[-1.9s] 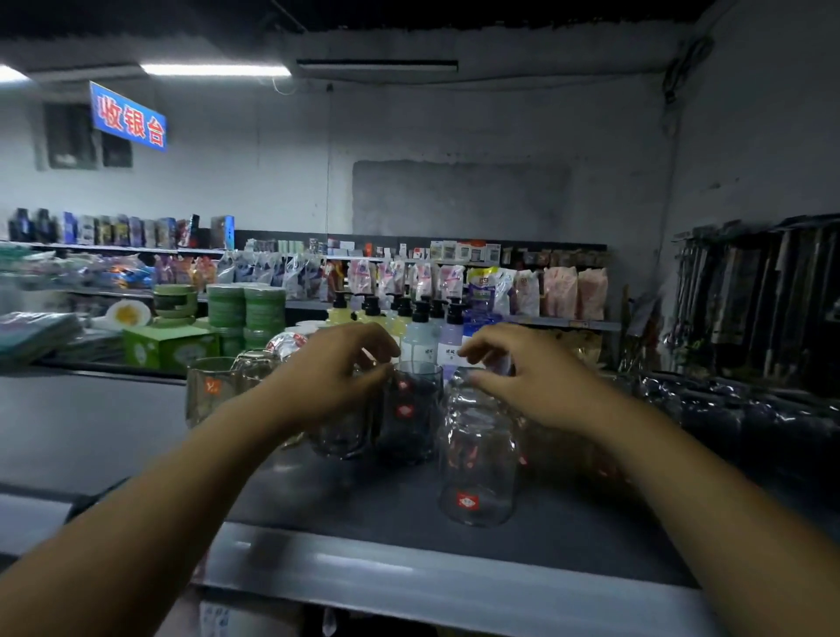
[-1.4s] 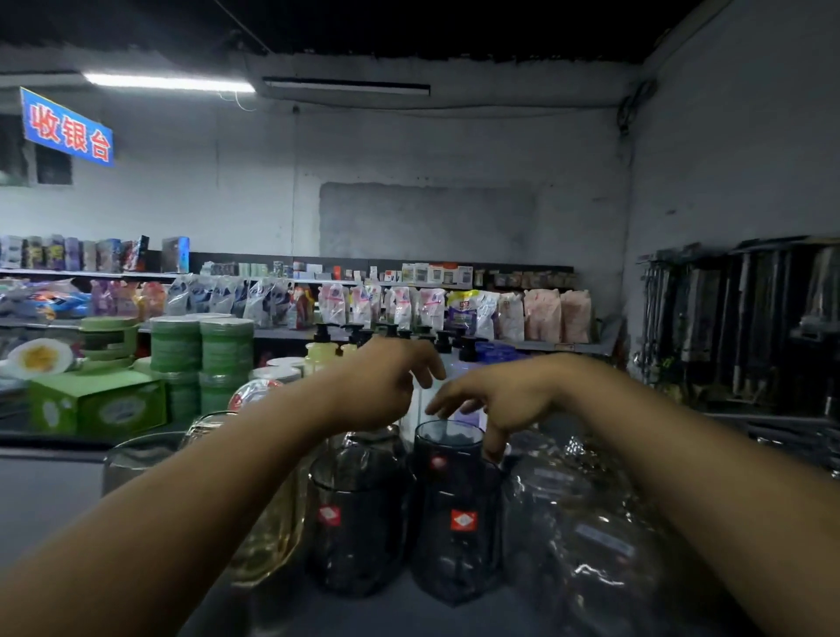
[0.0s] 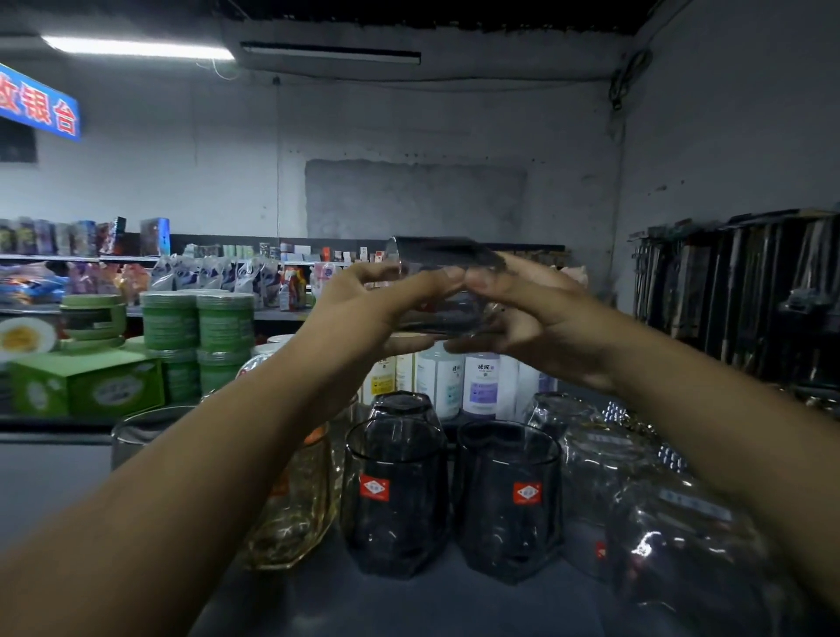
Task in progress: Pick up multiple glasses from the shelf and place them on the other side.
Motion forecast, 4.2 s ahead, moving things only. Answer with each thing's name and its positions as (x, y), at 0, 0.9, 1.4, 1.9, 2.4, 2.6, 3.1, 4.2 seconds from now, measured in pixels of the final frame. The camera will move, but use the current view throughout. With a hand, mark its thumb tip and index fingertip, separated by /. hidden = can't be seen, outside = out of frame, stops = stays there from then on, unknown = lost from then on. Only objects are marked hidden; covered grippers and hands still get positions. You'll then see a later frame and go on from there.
smoky grey faceted glass: (444, 286) (485, 405) (486, 428) (482, 423) (488, 423) (491, 423) (498, 423) (498, 423)
smoky grey faceted glass: (508, 499) (508, 499) (508, 499) (508, 499) (508, 499) (502, 494) (515, 325) (503, 489)
left hand: (456, 288)/(420, 275) (422, 388)/(425, 391) (424, 392)/(427, 397) (426, 393)/(429, 395) (561, 498)/(542, 412) (554, 508)/(545, 432) (547, 313)/(515, 250) (440, 524)/(402, 468)
right hand: (468, 291)/(447, 273) (461, 418)/(467, 377) (457, 417)/(463, 400) (464, 416)/(460, 393) (559, 461)/(528, 400) (557, 448)/(540, 425) (605, 346)/(560, 326) (482, 507)/(495, 429)

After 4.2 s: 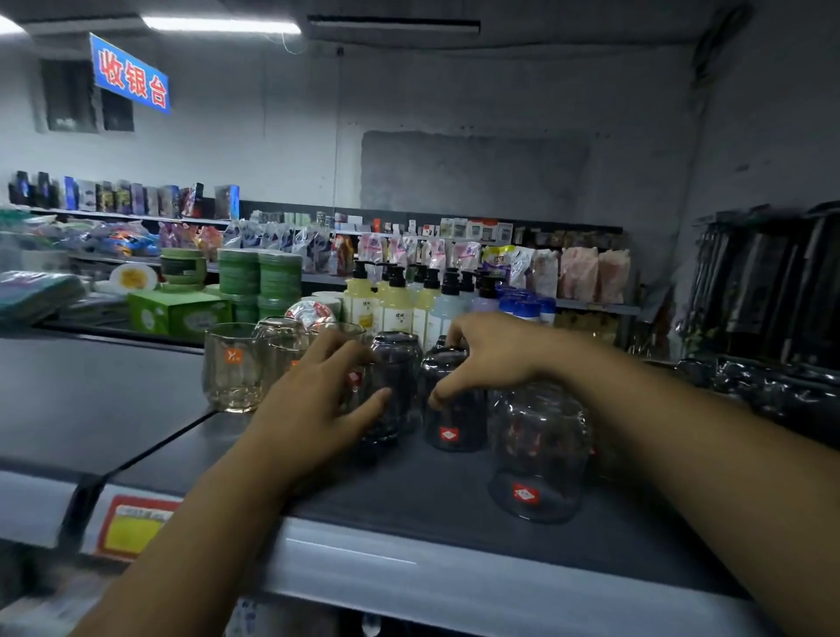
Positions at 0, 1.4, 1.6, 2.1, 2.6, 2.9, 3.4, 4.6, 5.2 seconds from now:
smoky grey faceted glass: (371, 398) (371, 398) (371, 398) (380, 394) (374, 339) (363, 298) (380, 353) (386, 399) (386, 399)
left hand: (392, 396)/(378, 368) (554, 496)/(526, 410) (552, 491)/(523, 411) (382, 378)/(384, 360) (362, 322)/(358, 327) (308, 304)/(326, 308) (279, 335)/(288, 340) (296, 286)/(300, 287) (293, 281)/(294, 292)
right hand: (428, 399)/(456, 358) (559, 478)/(582, 406) (567, 466)/(590, 390) (425, 425)/(426, 384) (371, 411)/(391, 389) (325, 321)/(384, 303) (334, 348)/(380, 301) (307, 306)/(335, 287) (302, 328)/(333, 325)

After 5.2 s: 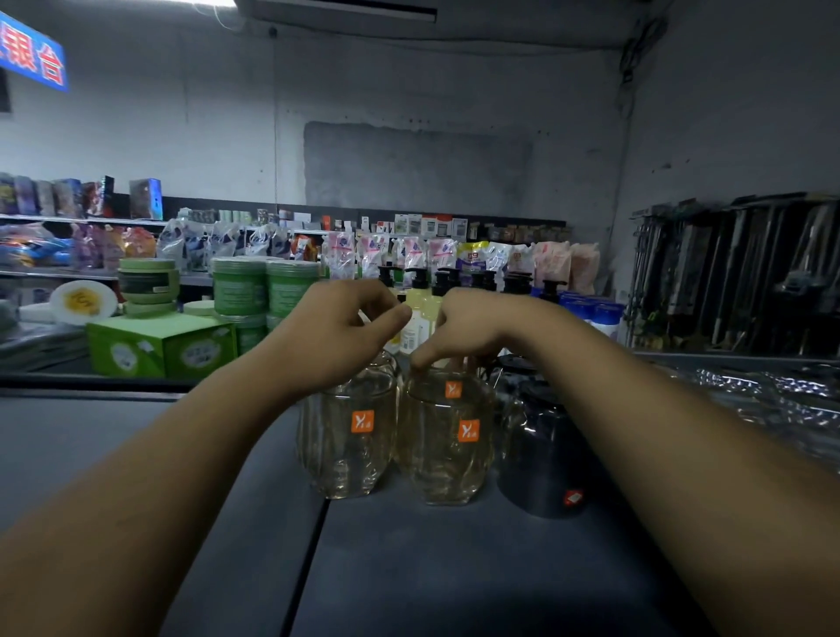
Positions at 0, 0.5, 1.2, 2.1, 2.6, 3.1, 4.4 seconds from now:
amber faceted glass: (444, 391) (430, 306) (390, 250) (444, 383) (443, 390) (443, 387) (472, 468)
amber faceted glass: (448, 439) (448, 439) (448, 439) (448, 439) (448, 439) (448, 439) (501, 372)
left hand: (405, 305)/(400, 319) (452, 340)/(432, 276) (399, 267)/(369, 238) (367, 347)/(372, 353) (372, 350)/(374, 355) (383, 331)/(385, 336) (474, 353)/(442, 324)
right hand: (407, 365)/(442, 357) (403, 263)/(430, 267) (417, 225)/(384, 255) (404, 386)/(439, 366) (440, 367)/(433, 353) (445, 365)/(435, 348) (553, 352)/(522, 323)

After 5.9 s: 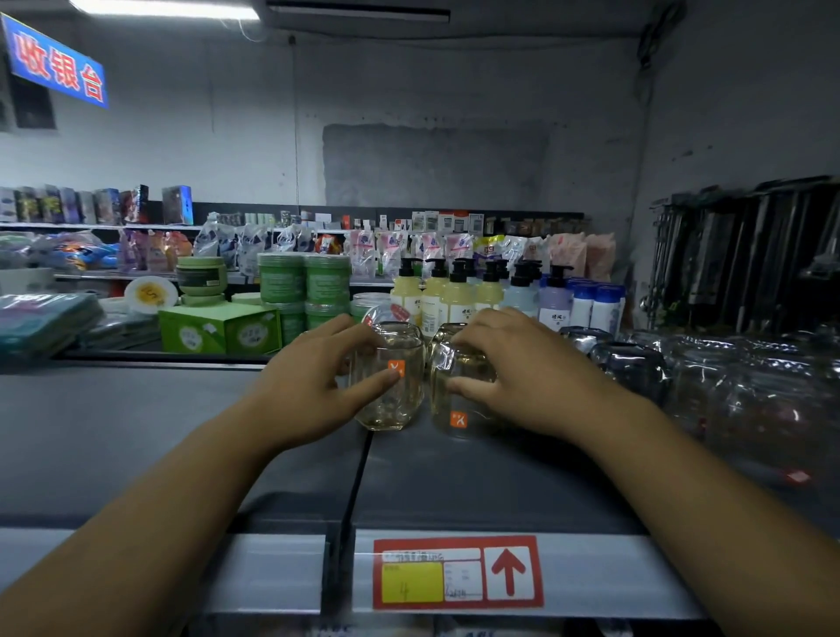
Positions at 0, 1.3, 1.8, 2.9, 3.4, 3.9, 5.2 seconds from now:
left hand: (398, 372)/(386, 354) (327, 395)/(324, 380) (369, 341)/(368, 332) (408, 334)/(410, 330) (414, 374)/(402, 331) (394, 327)/(407, 327) (390, 384)/(399, 327)
right hand: (442, 380)/(455, 346) (364, 394)/(366, 336) (418, 330)/(415, 312) (454, 332)/(456, 344) (455, 361)/(458, 345) (466, 327)/(475, 342) (478, 346)/(468, 339)

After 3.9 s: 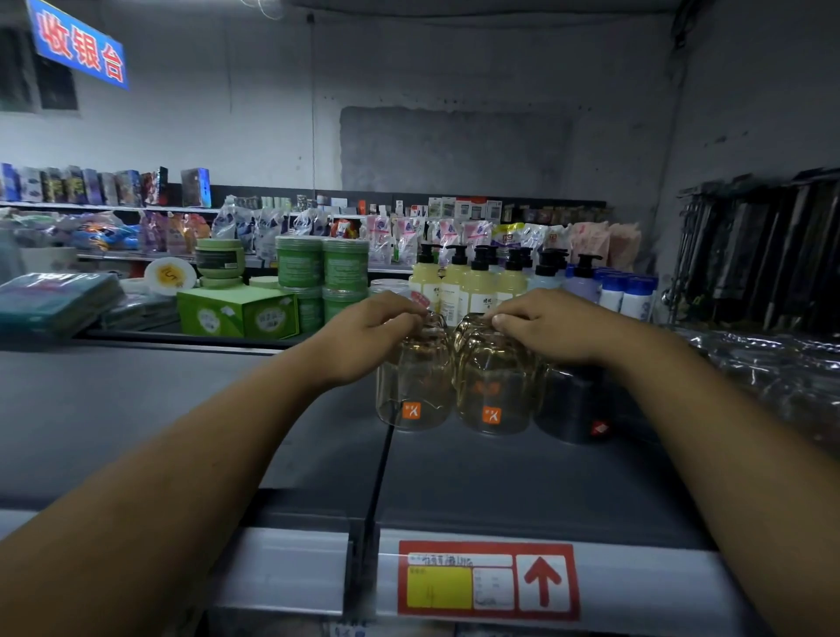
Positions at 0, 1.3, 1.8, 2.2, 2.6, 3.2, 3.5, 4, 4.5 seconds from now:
smoky grey faceted glass: (675, 381) (675, 381) (675, 381) (675, 381) (675, 381) (669, 390) (664, 389) (727, 406) (727, 406)
smoky grey faceted glass: (575, 398) (575, 398) (575, 398) (575, 398) (575, 398) (574, 390) (578, 389) (625, 384) (625, 384)
left hand: (417, 315)/(429, 315) (413, 375)/(422, 315) (432, 380)/(428, 322) (436, 338)/(434, 307) (572, 319)/(559, 304) (577, 325)/(578, 321) (584, 323)/(583, 307) outside outside
right hand: (493, 317)/(500, 333) (509, 338)/(494, 329) (508, 345)/(495, 332) (505, 313)/(506, 330) (643, 320)/(616, 303) (649, 329)/(638, 341) (648, 328)/(640, 338) outside outside

